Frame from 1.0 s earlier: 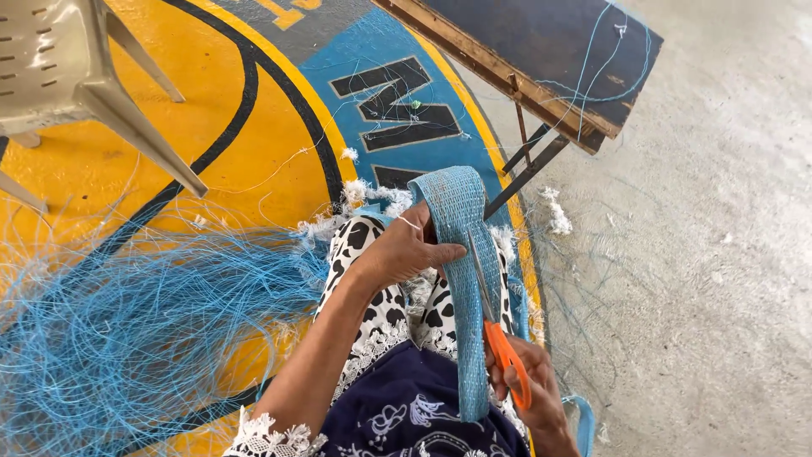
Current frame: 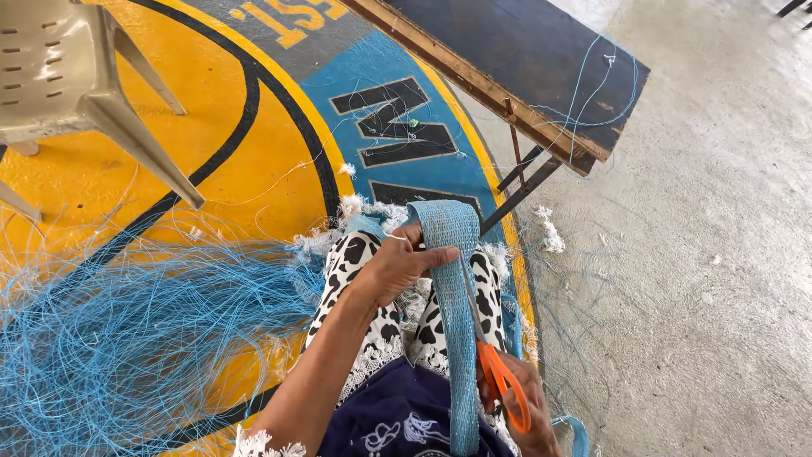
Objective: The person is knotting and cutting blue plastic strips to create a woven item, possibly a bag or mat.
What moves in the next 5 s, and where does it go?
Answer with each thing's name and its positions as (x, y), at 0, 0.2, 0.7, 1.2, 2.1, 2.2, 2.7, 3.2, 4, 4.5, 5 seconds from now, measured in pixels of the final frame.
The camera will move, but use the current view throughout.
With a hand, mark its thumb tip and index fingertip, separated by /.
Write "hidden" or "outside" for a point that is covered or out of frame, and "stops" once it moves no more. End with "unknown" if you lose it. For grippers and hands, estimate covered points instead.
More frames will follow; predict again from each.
orange-handled scissors: (490, 358) (488, 356) (490, 352) (489, 354) (502, 348) (500, 348) (500, 345) (501, 339) (507, 331) (490, 328) (489, 318)
blue woven plastic strip: (452, 260) (451, 257) (460, 260) (467, 265) (472, 264) (470, 263) (472, 262) (471, 251) (478, 242) (459, 232) (460, 224)
left hand: (453, 254)/(457, 239) (450, 251)/(456, 238) (454, 263)/(463, 238) (463, 272)/(467, 253) (469, 270)/(470, 249) (467, 268)/(468, 250) (467, 276)/(465, 260) (463, 255)/(467, 225) (467, 248)/(472, 217) (449, 234)/(451, 208) (454, 233)/(457, 204)
right hand: (512, 390)/(477, 379) (505, 386)/(478, 380) (508, 379)/(492, 353) (505, 381)/(487, 357) (513, 384)/(488, 366) (509, 382)/(492, 372) (508, 378)/(487, 365) (512, 373)/(489, 352) (518, 368)/(498, 354) (506, 367)/(478, 346) (505, 355)/(478, 337)

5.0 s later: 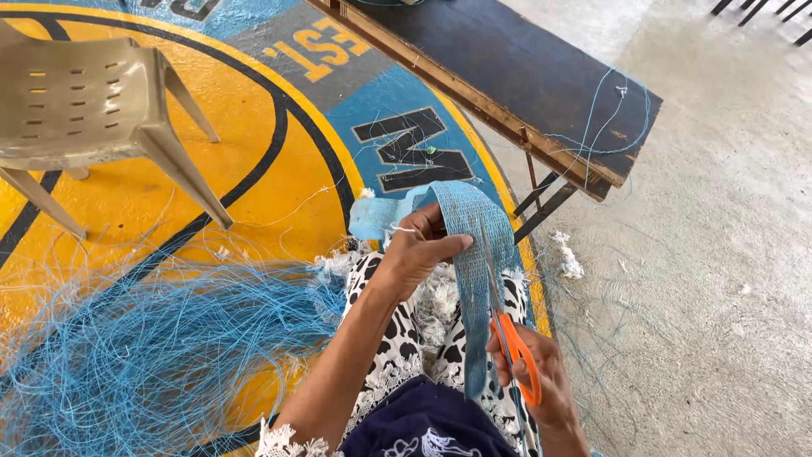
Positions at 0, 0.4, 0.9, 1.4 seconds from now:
orange-handled scissors: (504, 328) (504, 317) (495, 304) (488, 312)
blue woven plastic strip: (475, 234) (480, 223) (473, 212) (468, 229)
left hand: (468, 242)/(472, 214) (474, 239)/(479, 211) (470, 236)/(476, 216) (465, 258)/(472, 235)
right hand: (519, 363)/(492, 347) (520, 353)/(487, 333) (508, 339)/(475, 321) (499, 343)/(472, 328)

